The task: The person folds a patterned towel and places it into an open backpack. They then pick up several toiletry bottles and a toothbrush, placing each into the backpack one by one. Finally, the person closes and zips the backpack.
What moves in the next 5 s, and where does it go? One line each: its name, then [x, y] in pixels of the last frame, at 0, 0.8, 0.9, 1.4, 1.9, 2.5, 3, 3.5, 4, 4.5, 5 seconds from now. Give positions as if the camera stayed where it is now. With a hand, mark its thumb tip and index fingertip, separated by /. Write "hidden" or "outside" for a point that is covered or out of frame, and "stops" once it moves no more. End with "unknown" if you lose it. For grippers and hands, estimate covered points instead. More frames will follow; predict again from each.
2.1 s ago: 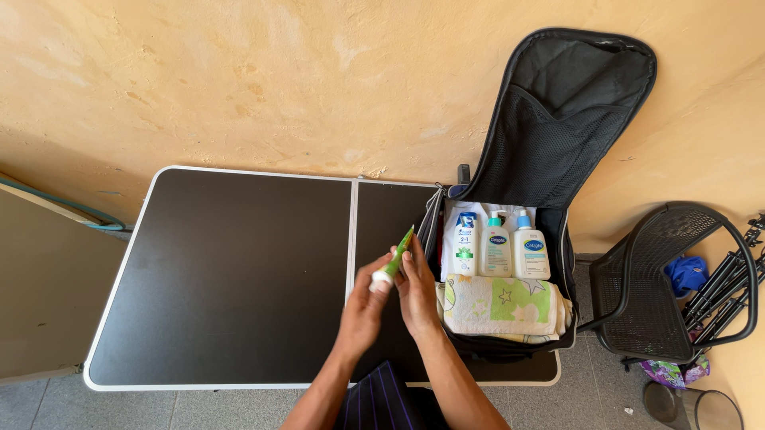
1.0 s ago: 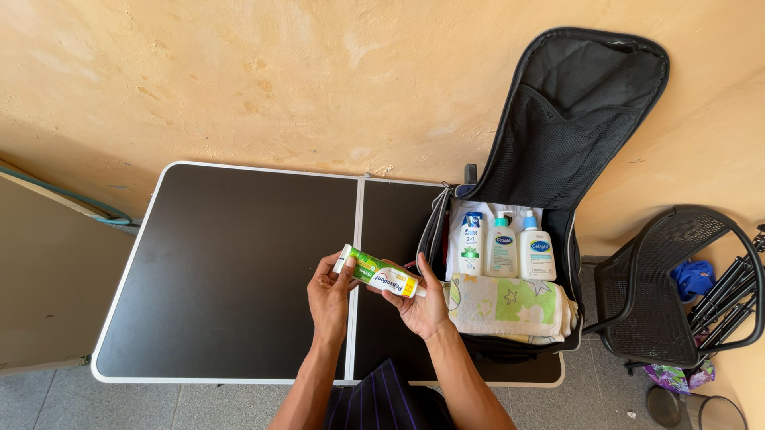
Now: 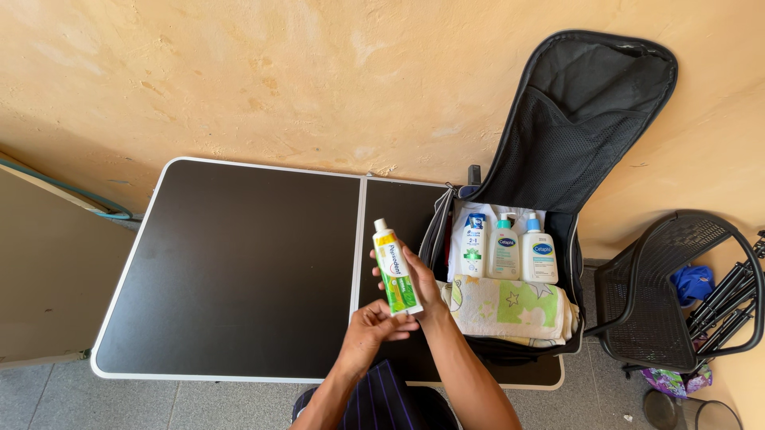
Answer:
green and white toothpaste tube: [396, 271] [390, 295] [387, 295] [392, 280] [477, 286] [521, 294] [512, 295] [522, 293] [511, 294] stops
left hand: [402, 313]/[402, 315] [341, 286]/[351, 288] [338, 283]/[349, 287] [341, 273]/[348, 279] [438, 282]/[436, 281] [494, 292]/[487, 290] [486, 295]/[479, 290] [491, 294]/[484, 276] [465, 274]/[461, 249] [389, 263]/[380, 235] [373, 283]/[368, 261]
right hand: [408, 249]/[385, 236] [375, 269]/[363, 293] [378, 269]/[362, 288] [435, 253]/[406, 267] [506, 284]/[492, 277] [547, 294]/[540, 296] [536, 296]/[542, 294] [548, 293]/[554, 286] [516, 276]/[532, 256] [424, 258]/[435, 235] [377, 284]/[380, 262]

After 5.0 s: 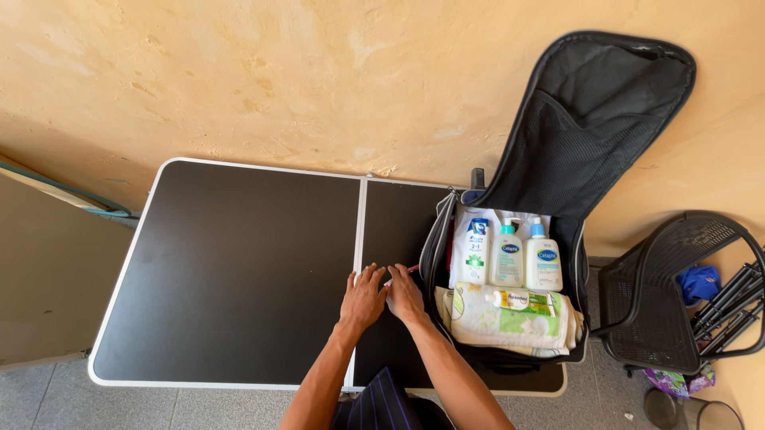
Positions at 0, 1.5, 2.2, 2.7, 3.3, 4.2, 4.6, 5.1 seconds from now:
red toothbrush: [409, 270] [383, 276] [390, 259] [397, 258] [397, 263] [414, 268] [423, 278] [409, 287]
left hand: [387, 288]/[381, 266] [342, 259]/[353, 254] [333, 255]/[352, 248] [339, 253]/[356, 249] [339, 258]/[354, 257] [370, 280]/[380, 285] [413, 322]/[419, 323] [418, 327]/[424, 327]
right hand: [389, 287]/[392, 266] [422, 285]/[414, 279] [446, 264]/[435, 254] [453, 268]/[445, 255] [453, 269]/[444, 263] [471, 246]/[461, 243] [442, 224]/[426, 224] [400, 226]/[386, 227]

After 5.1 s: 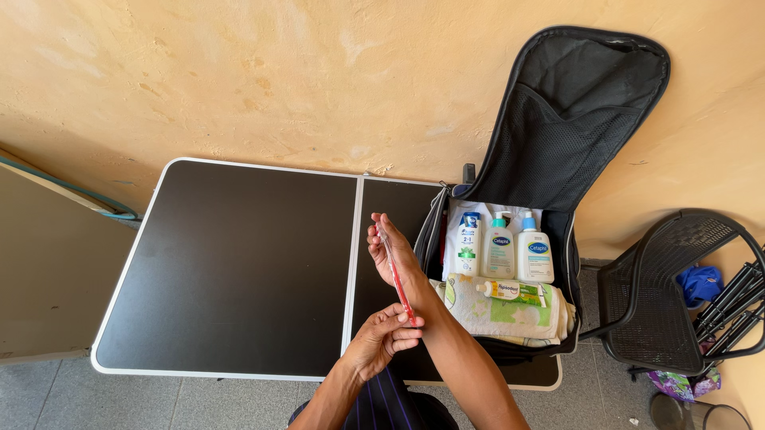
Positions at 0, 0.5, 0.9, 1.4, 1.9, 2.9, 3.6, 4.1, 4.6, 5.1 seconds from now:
red toothbrush: [396, 275] [397, 279] [399, 278] [395, 279] [386, 274] [399, 268] [374, 265] [376, 265] [389, 259] [416, 276]
left hand: [403, 312]/[409, 312] [391, 304]/[397, 299] [402, 307]/[410, 302] [391, 297]/[406, 295] [375, 277]/[390, 272] [396, 297]/[406, 292] [334, 270]/[331, 253] [331, 265]/[334, 258] [344, 271]/[347, 276] [393, 311]/[396, 312]
right hand: [387, 217]/[374, 218] [398, 229]/[395, 224] [390, 232]/[388, 228] [392, 243]/[387, 234] [402, 259]/[398, 254] [410, 244]/[402, 232] [427, 262]/[416, 254] [429, 262]/[418, 256] [439, 243]/[430, 244] [454, 238]/[444, 239]

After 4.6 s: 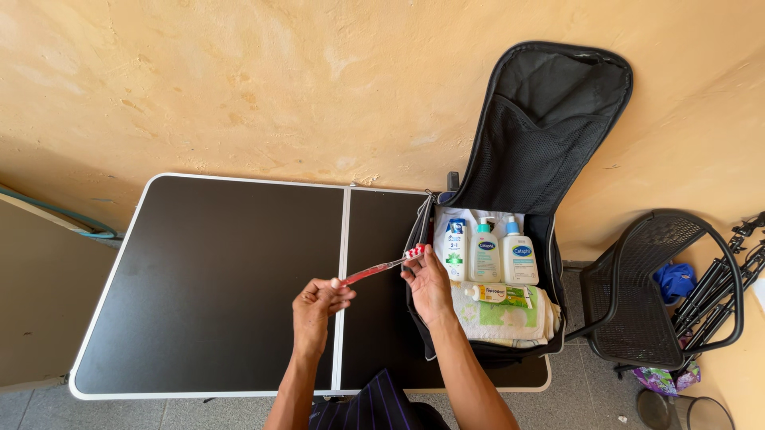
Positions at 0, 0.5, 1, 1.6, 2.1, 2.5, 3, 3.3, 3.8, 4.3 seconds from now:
red toothbrush: [380, 268] [409, 284] [462, 304] [483, 315] [481, 317] [344, 323] stops
black, blue and red backpack: [489, 263] [489, 263] [489, 263] [489, 263] [489, 263] [493, 270] [477, 268] [477, 269] [469, 271] [407, 272]
left hand: [335, 281]/[339, 286] [385, 319]/[388, 320] [436, 308]/[435, 307] [480, 313]/[471, 308] [477, 316]/[469, 310] [448, 284]/[423, 269] [419, 265]/[393, 258] [410, 266]/[402, 268] [397, 262]/[390, 264] [333, 261]/[329, 265]
right hand: [429, 249]/[419, 251] [443, 245]/[433, 246] [515, 296]/[510, 296] [536, 317]/[531, 321] [529, 317]/[529, 319] [569, 296]/[558, 289] [536, 280]/[541, 272] [546, 271]/[545, 272] [535, 271]/[537, 274] [477, 275]/[479, 276]

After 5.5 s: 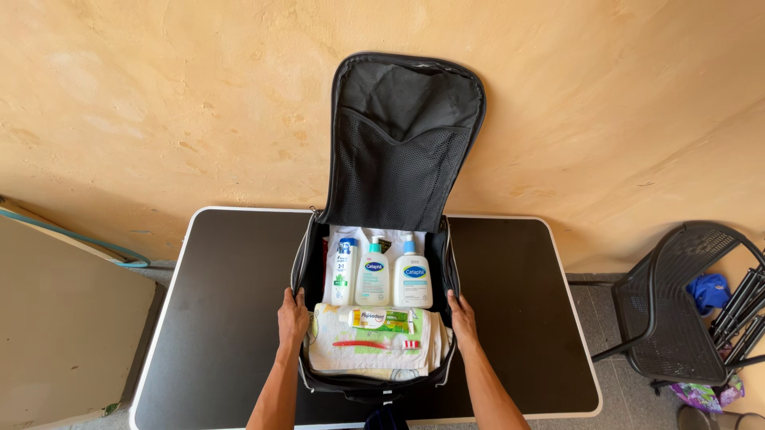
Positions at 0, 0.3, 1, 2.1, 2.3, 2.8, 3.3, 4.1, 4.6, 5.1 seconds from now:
black, blue and red backpack: [375, 294] [379, 293] [370, 298] [348, 297] [346, 297] [348, 300] [349, 300] [345, 298] stops
left hand: [299, 290]/[297, 293] [301, 290]/[298, 293] [297, 158]/[300, 157] [278, 231]/[305, 224] [291, 275]/[294, 257] [290, 329]/[294, 320] [292, 298]/[290, 293] [396, 211]/[401, 208] [406, 208]/[399, 205] [405, 207]/[399, 205]
right hand: [449, 290]/[450, 287] [453, 289]/[456, 288] [503, 173]/[483, 164] [447, 228]/[431, 218] [425, 272]/[418, 255] [408, 328]/[409, 308] [430, 296]/[431, 288] [407, 224]/[410, 213] [413, 232]/[409, 230] [415, 291]/[412, 286]

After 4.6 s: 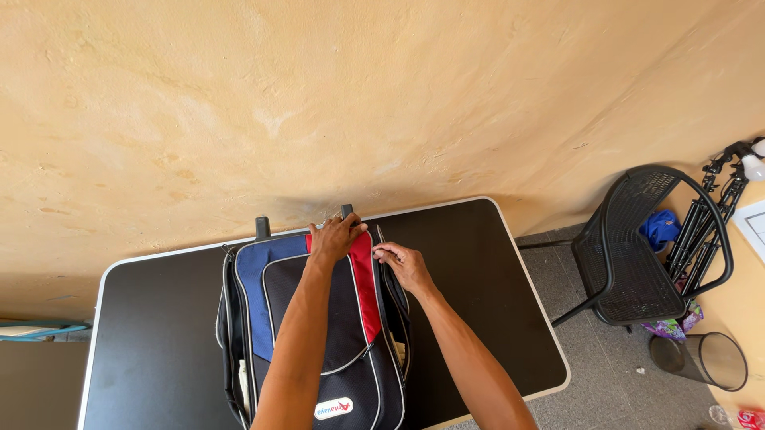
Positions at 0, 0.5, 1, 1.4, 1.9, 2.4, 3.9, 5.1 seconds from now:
left hand: [365, 225]/[356, 223] [364, 225]/[356, 222] [362, 224]/[356, 221] [362, 222]/[356, 219] [363, 222]/[356, 219] [401, 359]/[418, 355] [395, 375]/[401, 369] [390, 389]/[388, 377]
right hand: [378, 252]/[373, 249] [391, 312]/[387, 306] [397, 339]/[392, 333] [406, 359]/[401, 351] [419, 393]/[411, 387] [425, 384]/[429, 386] [390, 427]/outside outside

